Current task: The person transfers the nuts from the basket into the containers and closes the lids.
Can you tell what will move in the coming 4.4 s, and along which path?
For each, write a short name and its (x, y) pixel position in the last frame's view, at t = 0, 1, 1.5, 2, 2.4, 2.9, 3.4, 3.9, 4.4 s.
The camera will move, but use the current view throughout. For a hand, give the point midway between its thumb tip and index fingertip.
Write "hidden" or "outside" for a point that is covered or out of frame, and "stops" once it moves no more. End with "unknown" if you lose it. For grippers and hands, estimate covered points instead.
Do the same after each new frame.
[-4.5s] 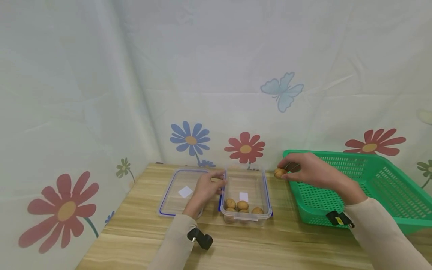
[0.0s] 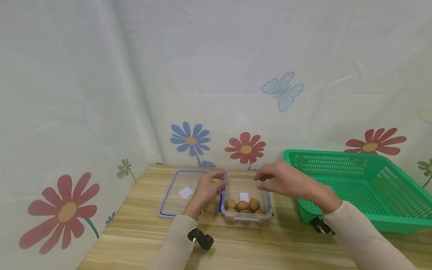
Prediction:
right hand: (251, 185) (273, 161) (280, 158) (284, 156) (285, 158) (286, 161) (287, 164) (288, 168) (288, 170)

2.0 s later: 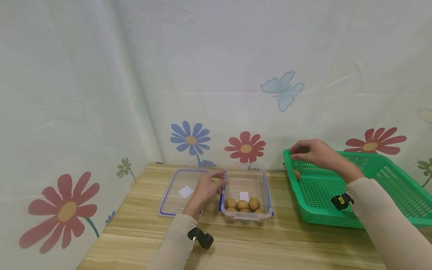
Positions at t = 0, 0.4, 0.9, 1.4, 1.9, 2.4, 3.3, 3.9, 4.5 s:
walnut: (297, 175) (297, 175) (297, 175) (297, 175) (297, 175) (297, 175) (299, 179) (299, 171) (298, 154)
right hand: (284, 155) (285, 158) (286, 161) (287, 164) (287, 167) (288, 169) (291, 176) (292, 167) (292, 152)

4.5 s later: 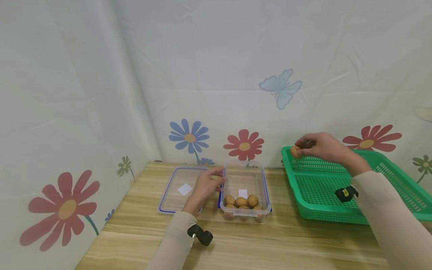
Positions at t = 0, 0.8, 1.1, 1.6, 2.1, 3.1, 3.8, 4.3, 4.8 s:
walnut: (296, 151) (275, 158) (264, 161) (250, 166) (238, 175) (234, 191) stops
left hand: (221, 173) (220, 172) (220, 172) (221, 172) (220, 172) (220, 172) (212, 165) (204, 164) (193, 161)
right hand: (290, 149) (271, 157) (260, 160) (246, 165) (235, 172) (228, 184) (223, 178) (211, 177) (202, 179)

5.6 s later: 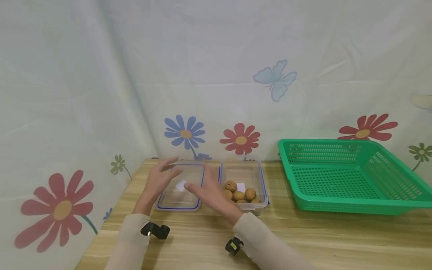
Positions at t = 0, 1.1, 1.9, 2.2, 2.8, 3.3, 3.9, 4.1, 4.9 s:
clear plastic lid with blue seal: (182, 185) (182, 185) (182, 187) (179, 187) (180, 180) (185, 172) (188, 166) (190, 165) (208, 164)
left hand: (177, 162) (165, 169) (162, 179) (160, 180) (159, 173) (164, 165) (165, 160) (166, 159) (184, 157)
right hand: (192, 170) (192, 179) (192, 184) (193, 186) (193, 178) (199, 168) (204, 161) (207, 160) (228, 160)

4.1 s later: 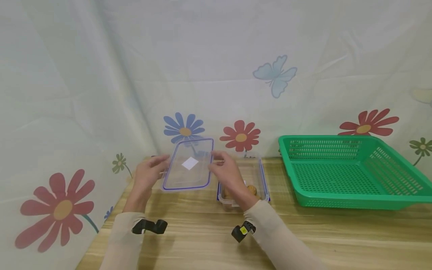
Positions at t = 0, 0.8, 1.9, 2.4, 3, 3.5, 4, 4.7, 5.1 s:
clear plastic lid with blue seal: (190, 163) (208, 161) (234, 159) (239, 159) (240, 148) (242, 147) (242, 154) (242, 167) (241, 170)
left hand: (166, 157) (184, 155) (207, 155) (211, 155) (212, 151) (215, 150) (215, 148) (218, 160) (218, 163)
right hand: (207, 158) (228, 157) (255, 153) (257, 153) (258, 150) (260, 147) (260, 145) (256, 159) (255, 162)

